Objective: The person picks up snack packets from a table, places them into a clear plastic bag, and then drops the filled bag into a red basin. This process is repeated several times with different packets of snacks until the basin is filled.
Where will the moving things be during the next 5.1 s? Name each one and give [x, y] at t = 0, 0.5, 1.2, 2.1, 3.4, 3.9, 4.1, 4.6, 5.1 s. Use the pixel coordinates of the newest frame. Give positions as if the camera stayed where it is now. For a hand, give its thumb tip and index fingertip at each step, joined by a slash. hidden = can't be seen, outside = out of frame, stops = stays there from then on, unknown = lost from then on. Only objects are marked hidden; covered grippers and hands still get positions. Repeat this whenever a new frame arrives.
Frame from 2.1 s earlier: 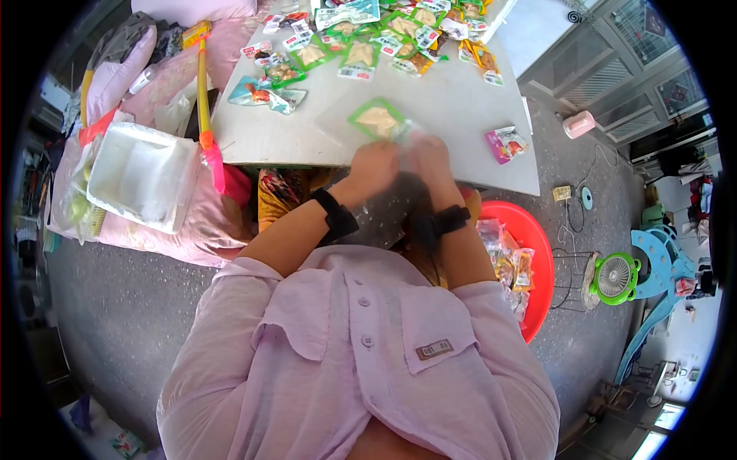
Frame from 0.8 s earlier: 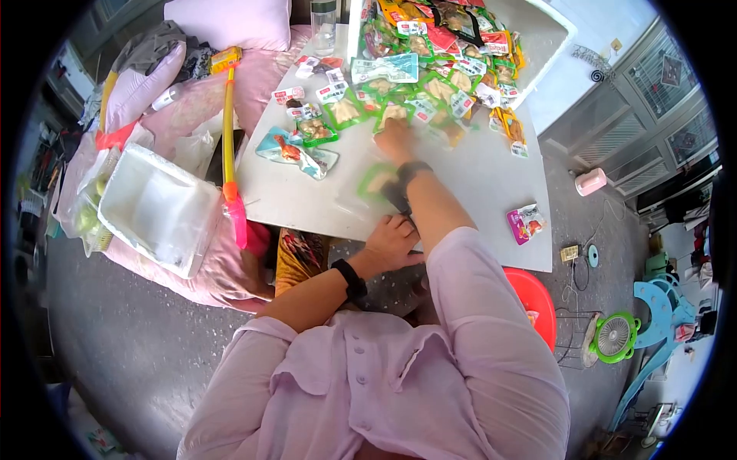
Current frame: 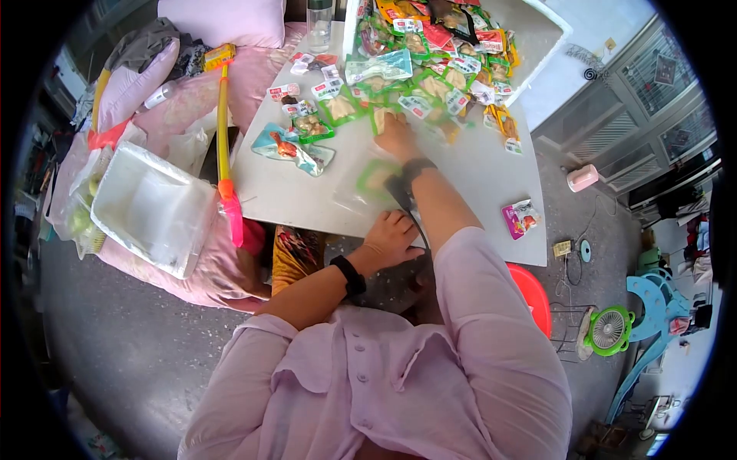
clear plastic bag: [364, 186] [364, 186] [364, 186] [380, 191] [379, 195] [381, 204] stops
green snack packet: [387, 118] [432, 160] [447, 246] [465, 239] [391, 219] stops
green snack packet: [336, 105] [336, 105] [336, 105] [336, 105] [336, 105] [336, 105] [337, 102] [333, 98] [352, 105]
left hand: [418, 251]/[415, 231] [418, 250]/[410, 233] [422, 229]/[423, 225] [420, 229]/[415, 229] [421, 242]/[422, 232] [370, 174]/[369, 164] [355, 137]/[353, 122] [350, 120]/[348, 112] [354, 110]/[350, 107]
right hand: [380, 137]/[387, 120] [436, 185]/[438, 166] [460, 255]/[466, 239] [477, 246]/[478, 232] [422, 226]/[417, 226] [447, 223]/[455, 213] [442, 224]/[450, 214] stops

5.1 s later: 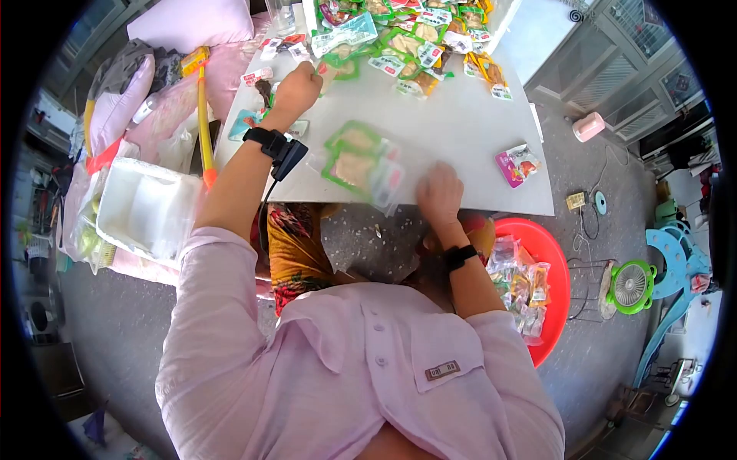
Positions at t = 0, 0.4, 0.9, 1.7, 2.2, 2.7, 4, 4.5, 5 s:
clear plastic bag: [358, 164] [358, 164] [361, 160] [359, 159] [362, 160] [365, 163] [399, 194] [490, 265] [530, 283]
green snack packet: [360, 174] [360, 174] [360, 174] [360, 174] [360, 174] [340, 183] hidden hidden hidden
green snack packet: [319, 76] [370, 128] [460, 194] [417, 212] [390, 184] [380, 168] [406, 214] hidden hidden
left hand: [314, 78]/[311, 77] [347, 146]/[352, 126] [407, 219]/[406, 199] [386, 195]/[382, 193] [390, 204]/[387, 197] [393, 207]/[397, 194] [365, 146]/[365, 145] [448, 343]/[476, 334] [443, 458]/outside
right hand: [426, 181]/[431, 171] [431, 183]/[437, 174] [461, 211]/[460, 201] [433, 210]/[424, 201] [415, 208]/[411, 197] [407, 200]/[407, 199] [463, 170]/[461, 165] [532, 256]/[533, 252] [546, 287]/[545, 290]

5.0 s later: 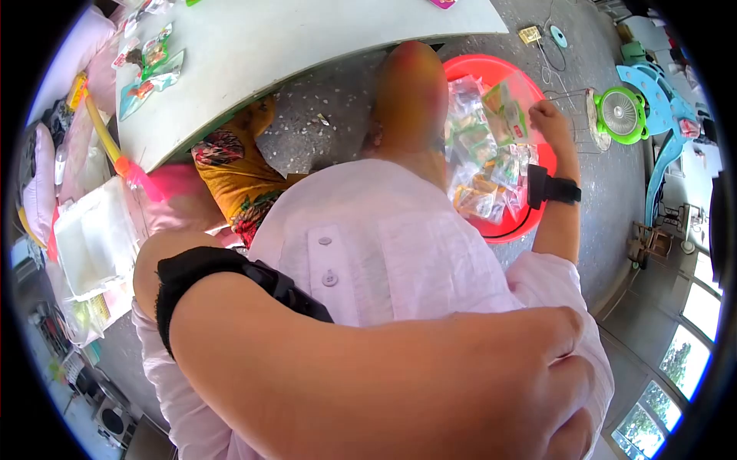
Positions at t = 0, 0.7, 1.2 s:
left hand: [478, 391]/[510, 389] [308, 166]/[332, 127] [132, 188]/[126, 178]
right hand: [530, 110]/[531, 115] [544, 107]/[543, 107] [452, 67]/[452, 62]

